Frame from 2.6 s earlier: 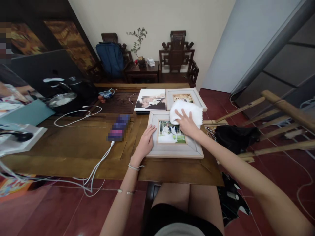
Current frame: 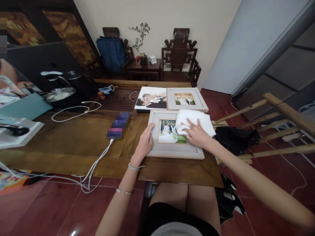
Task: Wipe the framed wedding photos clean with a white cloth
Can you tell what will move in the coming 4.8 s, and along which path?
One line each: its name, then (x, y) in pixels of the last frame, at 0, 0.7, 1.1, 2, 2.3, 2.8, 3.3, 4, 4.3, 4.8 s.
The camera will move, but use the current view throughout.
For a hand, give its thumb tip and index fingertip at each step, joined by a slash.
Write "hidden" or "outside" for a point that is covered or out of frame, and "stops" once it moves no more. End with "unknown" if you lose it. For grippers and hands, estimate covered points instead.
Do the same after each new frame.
folded white cloth: (195, 123) (189, 105) (191, 141) (190, 136) (185, 145) (185, 118) (180, 143) (184, 141) (169, 144) (177, 114)
right hand: (188, 135)/(181, 132) (190, 118)/(178, 118) (191, 156)/(177, 153) (181, 149)/(176, 146) (180, 158)/(170, 154) (179, 130)/(173, 127) (176, 156)/(165, 153) (177, 154)/(167, 151) (162, 159)/(154, 157) (169, 121)/(165, 119)

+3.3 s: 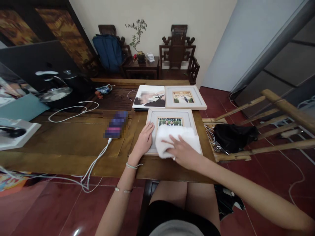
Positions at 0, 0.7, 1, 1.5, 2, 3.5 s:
folded white cloth: (178, 141) (182, 139) (167, 142) (175, 112) (195, 139) (181, 111)
right hand: (175, 154)/(164, 151) (176, 152)/(166, 149) (160, 158)/(153, 155) (167, 120)/(163, 117) (190, 153)/(180, 151) (177, 123)/(169, 120)

